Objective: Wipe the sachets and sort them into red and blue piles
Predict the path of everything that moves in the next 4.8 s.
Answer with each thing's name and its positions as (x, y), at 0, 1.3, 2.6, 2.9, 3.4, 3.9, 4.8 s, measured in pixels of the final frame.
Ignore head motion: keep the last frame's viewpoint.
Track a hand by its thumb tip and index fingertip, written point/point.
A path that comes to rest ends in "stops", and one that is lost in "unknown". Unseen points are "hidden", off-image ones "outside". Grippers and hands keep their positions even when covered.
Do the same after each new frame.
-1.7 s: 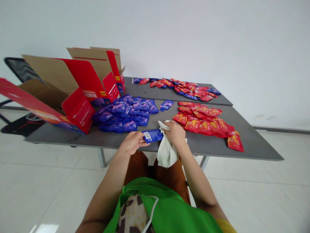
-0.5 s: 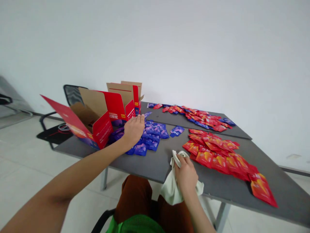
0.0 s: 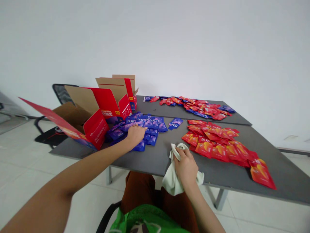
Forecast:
white cloth: (172, 175) (177, 170) (171, 171) (174, 166) (171, 166) (178, 172) (175, 174)
blue sachet: (175, 123) (180, 135) (162, 157) (162, 158) (162, 158) (162, 159) hidden
left hand: (146, 129)/(140, 131) (178, 136)/(180, 133) (158, 169)/(165, 171) (156, 170)/(164, 171) (162, 171)/(163, 173) stops
right hand: (176, 154)/(175, 148) (181, 155)/(178, 149) (164, 155)/(165, 149) (166, 142)/(167, 138) (167, 163)/(163, 157) (172, 149)/(168, 143) (171, 152)/(164, 147)

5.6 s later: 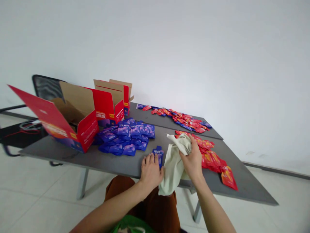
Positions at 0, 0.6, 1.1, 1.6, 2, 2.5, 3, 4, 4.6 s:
white cloth: (173, 164) (155, 179) (168, 183) (152, 185) (166, 180) (158, 188) (163, 178) (164, 181) (163, 181)
blue sachet: (157, 156) (155, 161) (153, 165) (158, 161) (154, 171) (156, 161) (151, 173) (144, 151) (131, 131)
left hand: (162, 166)/(158, 155) (151, 158)/(151, 158) (148, 164)/(152, 159) (154, 168)/(154, 166) (153, 168)/(154, 162) (153, 168)/(154, 164) (152, 169)/(154, 163) (139, 150)/(138, 146) (136, 134)/(133, 133)
right hand: (181, 148)/(188, 134) (160, 164)/(153, 156) (167, 154)/(162, 150) (155, 165)/(150, 163) (167, 151)/(160, 147) (157, 166)/(150, 163) (161, 163)/(158, 156) (166, 160)/(166, 156) (166, 160)/(166, 157)

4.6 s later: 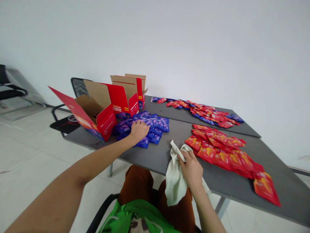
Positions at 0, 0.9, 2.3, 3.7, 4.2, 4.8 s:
white cloth: (176, 176) (175, 174) (176, 158) (182, 168) (178, 180) (179, 177)
red sachet: hidden hidden (172, 96) (173, 153) (173, 150) (173, 148)
left hand: (149, 126)/(147, 126) (154, 110)/(154, 110) (169, 93)/(168, 93) (165, 160)/(166, 151) (172, 163)/(175, 166) (171, 165)/(174, 164)
right hand: (180, 156)/(180, 152) (182, 157)/(180, 152) (184, 163)/(178, 153) (191, 149)/(189, 145) (176, 153)/(172, 150) (176, 154)/(175, 139)

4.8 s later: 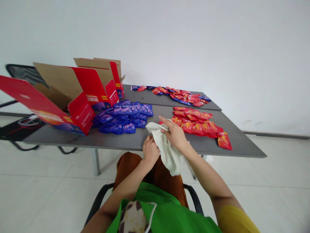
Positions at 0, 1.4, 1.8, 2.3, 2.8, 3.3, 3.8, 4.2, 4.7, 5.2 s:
white cloth: (167, 149) (167, 151) (178, 140) (179, 140) (156, 144) (159, 145) (163, 148) (157, 150) (164, 150) (155, 150)
red sachet: (159, 128) hidden (162, 128) (158, 126) (157, 129) (155, 131) (154, 134) (157, 131) (149, 137) (148, 99)
right hand: (162, 131)/(160, 118) (167, 127)/(161, 125) (185, 123)/(181, 120) (185, 129)/(184, 124) (160, 133)/(158, 128) (161, 131)/(158, 128) (165, 124)/(162, 125) (158, 137)/(151, 138) (167, 131)/(161, 128) (157, 138)/(154, 137)

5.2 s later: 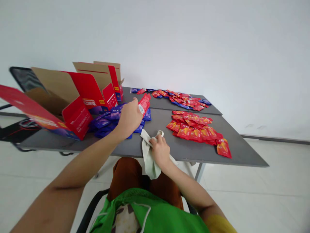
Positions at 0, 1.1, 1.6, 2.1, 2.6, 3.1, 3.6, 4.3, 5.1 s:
white cloth: (151, 157) (162, 155) (155, 144) (156, 146) (157, 149) (159, 152) (175, 156) (182, 139) (159, 157)
red sachet: hidden hidden hidden hidden hidden (162, 84) (158, 139) (158, 139) (149, 143)
left hand: (143, 106)/(141, 98) (170, 106)/(169, 108) (162, 91)/(159, 93) (161, 95)/(156, 92) (157, 95)/(156, 95) (157, 85)/(157, 84) (156, 131)/(158, 134) (152, 156)/(166, 150) (151, 155)/(158, 151)
right hand: (153, 144)/(151, 142) (168, 139)/(164, 138) (163, 143)/(158, 139) unknown

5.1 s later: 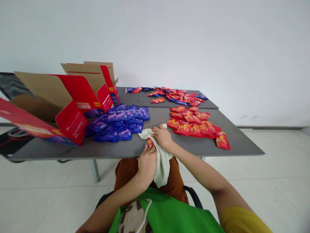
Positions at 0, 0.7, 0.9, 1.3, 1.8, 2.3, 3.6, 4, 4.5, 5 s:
white cloth: (161, 155) (151, 157) (156, 158) (158, 144) (152, 153) (159, 147) (177, 151) (154, 157) (161, 151) (155, 154)
red sachet: (150, 142) (149, 136) (148, 135) (148, 148) hidden hidden (147, 135) (155, 139) (151, 144) (153, 138)
right hand: (153, 135)/(153, 132) (150, 150)/(148, 146) (151, 140)/(150, 137) (155, 131)/(157, 124) (149, 142)/(144, 139) (171, 121)/(164, 115) (186, 137)/(178, 128) (159, 146)/(150, 139) (162, 132)/(157, 130) (156, 146)/(146, 143)

